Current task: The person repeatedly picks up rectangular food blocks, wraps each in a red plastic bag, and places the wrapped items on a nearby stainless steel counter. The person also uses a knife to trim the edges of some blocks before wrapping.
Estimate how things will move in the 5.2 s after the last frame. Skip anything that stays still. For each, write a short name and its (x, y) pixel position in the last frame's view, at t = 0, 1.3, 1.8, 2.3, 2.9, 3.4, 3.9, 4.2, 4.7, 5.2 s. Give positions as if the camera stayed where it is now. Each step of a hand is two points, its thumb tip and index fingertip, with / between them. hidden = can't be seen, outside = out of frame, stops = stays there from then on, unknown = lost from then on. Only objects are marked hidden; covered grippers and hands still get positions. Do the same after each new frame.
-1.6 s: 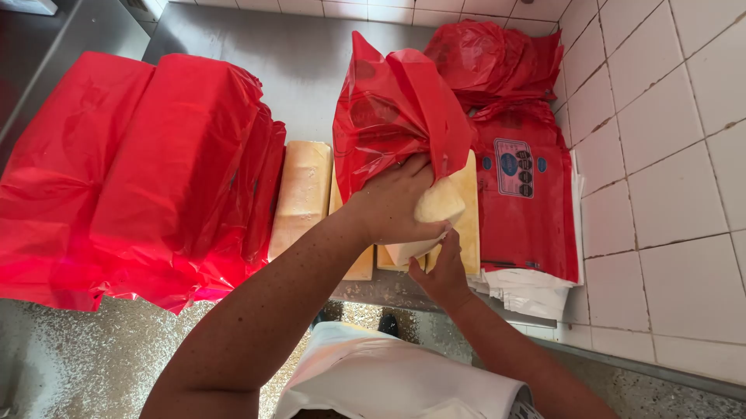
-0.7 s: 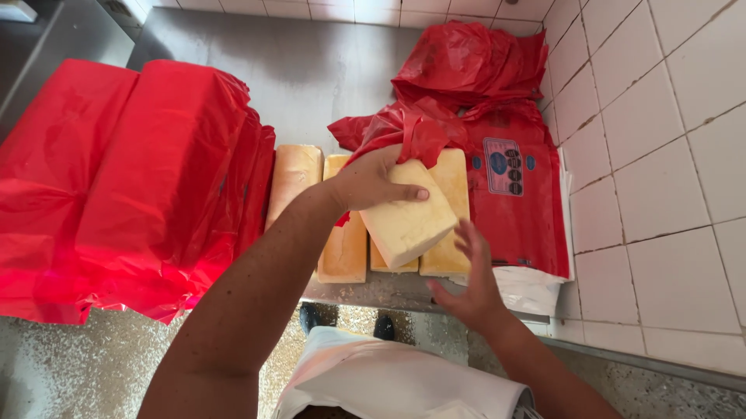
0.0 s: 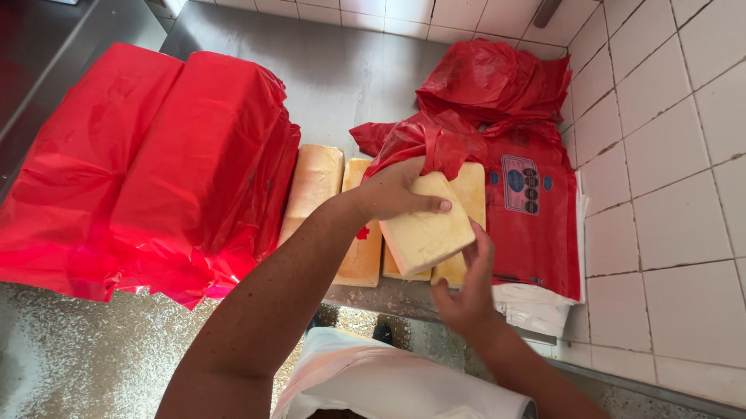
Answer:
pale cheese block: (425, 223) (423, 202) (424, 201) (422, 208) stops
red plastic bag: (422, 145) (374, 149) (348, 122) (357, 137) (351, 142) (356, 143) (362, 143) stops
small black-handled knife: (417, 307) (417, 307) (417, 307) (428, 289) (362, 238) (443, 256) (492, 247) (517, 254) (564, 232) (513, 258)
left hand: (449, 210)/(449, 180) (410, 149)/(399, 146) (411, 150)/(397, 153) (432, 150)/(409, 153) (431, 154)/(407, 157) (431, 153)/(407, 151) (428, 152)/(405, 158) (428, 149)/(405, 152) stops
right hand: (440, 283)/(473, 227) (468, 194)/(458, 172) (447, 333)/(442, 314) (444, 314)/(443, 305) (458, 268)/(433, 254) (466, 278)/(443, 255) (479, 277)/(456, 254) (467, 270)/(444, 256) (505, 251)/(486, 233) (487, 267)/(464, 253)

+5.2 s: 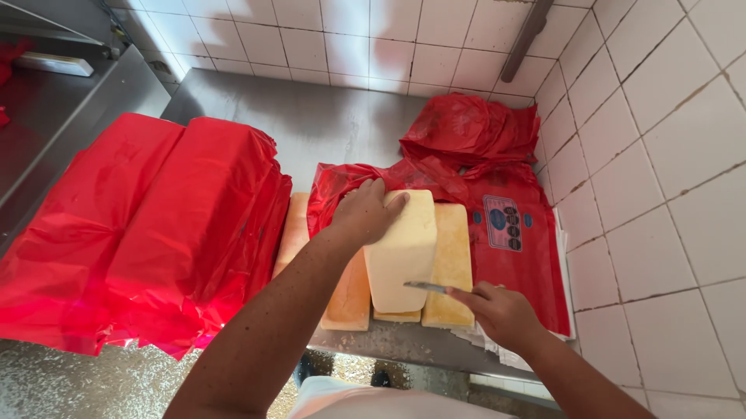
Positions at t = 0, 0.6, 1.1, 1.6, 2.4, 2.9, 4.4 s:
pale cheese block: (401, 249) (402, 248) (402, 248) (402, 249) (400, 248) (400, 245) (410, 293)
red plastic bag: (347, 186) (343, 189) (340, 191) (341, 189) (341, 190) (343, 187) (430, 225)
small black-handled knife: (443, 289) (421, 300) (412, 313) (417, 301) (438, 300) (436, 312) (423, 348)
left hand: (407, 194)/(385, 197) (407, 195)/(385, 197) (405, 196)/(387, 198) (405, 197)/(386, 199) (404, 195)/(383, 196) (402, 192)/(388, 201) (422, 295)/(447, 252)
right hand: (473, 304)/(449, 291) (446, 315)/(428, 304) (434, 323)/(413, 313) (444, 315)/(425, 303) (464, 317)/(443, 304) (462, 324)/(442, 311) (453, 263)/(454, 207)

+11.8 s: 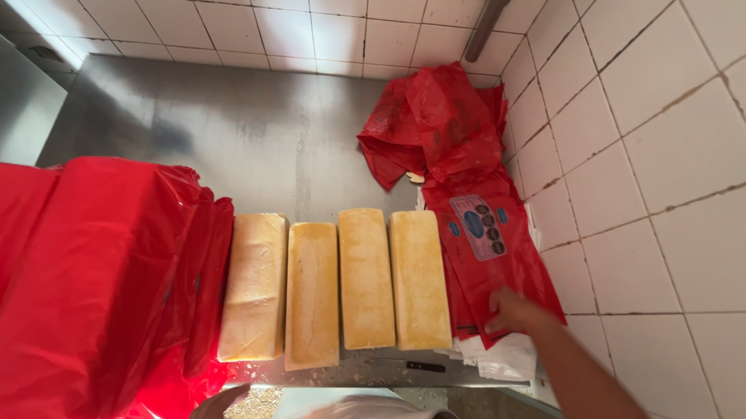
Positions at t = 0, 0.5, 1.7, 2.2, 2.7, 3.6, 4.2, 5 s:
yellow cheese block: (420, 279) (420, 279) (420, 279) (416, 280) (420, 280) (380, 322) (366, 307) (363, 305)
red plastic bag with label: (490, 256) (489, 279) (262, 392) (155, 380) outside (80, 364) (284, 217) (279, 217)
left hand: (266, 417)/(254, 375) (346, 410)/(343, 365) outside/(232, 415) unknown
right hand: (487, 326)/(491, 309) (485, 312)/(481, 307) (378, 307)/(369, 321) (375, 243)/(420, 206) (398, 227)/(429, 207) (401, 377)/(420, 279) (387, 355)/(395, 314) (383, 352)/(396, 306)

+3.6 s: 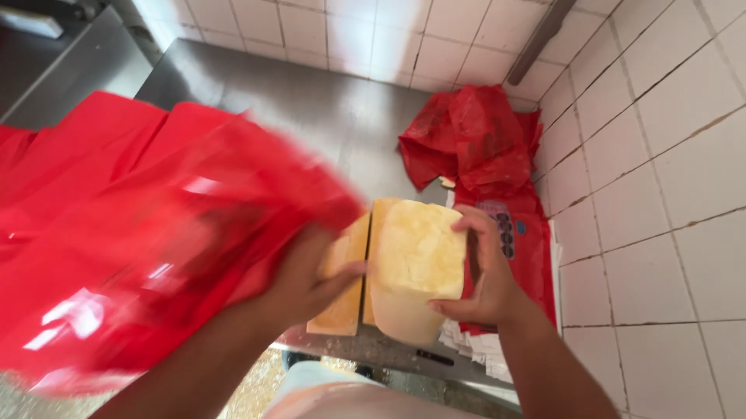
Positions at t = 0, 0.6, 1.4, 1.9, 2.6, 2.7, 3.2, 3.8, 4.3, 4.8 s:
yellow cheese block: (417, 268) (397, 270) (395, 267) (396, 267) (397, 263) (396, 263) (388, 259) (386, 261) (386, 262) (396, 258)
red plastic bag with label: (186, 239) (349, 167) (346, 164) (348, 164) (344, 160) (344, 158) (341, 158) (342, 158) (347, 159) (295, 188)
left hand: (376, 265)/(357, 239) (431, 282)/(431, 213) (435, 271)/(431, 204) (434, 271)/(429, 203) (426, 263)/(422, 194) (425, 261)/(419, 196) (426, 262)/(419, 196) (420, 259)/(415, 198) (431, 242)/(423, 197) (423, 198)/(398, 185)
right hand: (432, 310)/(460, 229) (409, 319)/(420, 285) (405, 317)/(423, 277) (392, 311)/(421, 276) (404, 350)/(417, 316) (395, 332)/(411, 298) (393, 321)/(410, 290) (388, 323)/(411, 293) (394, 320)/(405, 295) (404, 377)/(408, 366)

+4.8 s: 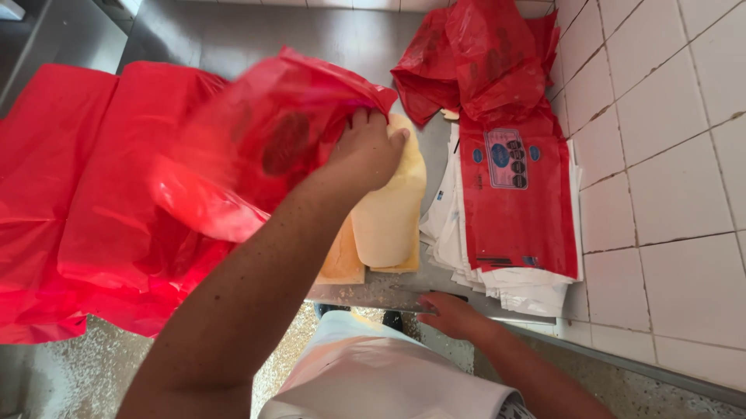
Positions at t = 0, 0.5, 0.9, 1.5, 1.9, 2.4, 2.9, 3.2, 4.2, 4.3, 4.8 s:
yellow cheese block: (388, 200) (375, 217) (350, 205) (349, 199) (344, 205) (357, 215) (308, 225) (293, 227) (305, 272) (314, 279) (357, 296)
red plastic bag with label: (268, 140) (355, 101) (237, 136) (264, 121) (251, 127) (302, 115) (249, 136) (236, 149) (240, 215) (236, 231) (275, 264)
left hand: (407, 132)/(381, 121) (402, 223)/(388, 178) (337, 170)/(306, 169) (362, 168)/(329, 140) (355, 153)/(315, 140) (395, 186)/(364, 160) (276, 196)/(250, 205) (255, 202)/(228, 214) (264, 276)/(228, 233) (288, 305)/(256, 255) (357, 359)/(316, 293)
right hand: (417, 317)/(421, 306) (429, 245)/(435, 222) (374, 260)/(382, 197) (356, 264)/(390, 215) (382, 262)/(388, 218) (417, 344)/(411, 318) (449, 338)/(432, 340) (433, 337)/(444, 329) (422, 307)/(417, 290) (423, 306)/(419, 291) (434, 282)/(428, 261)

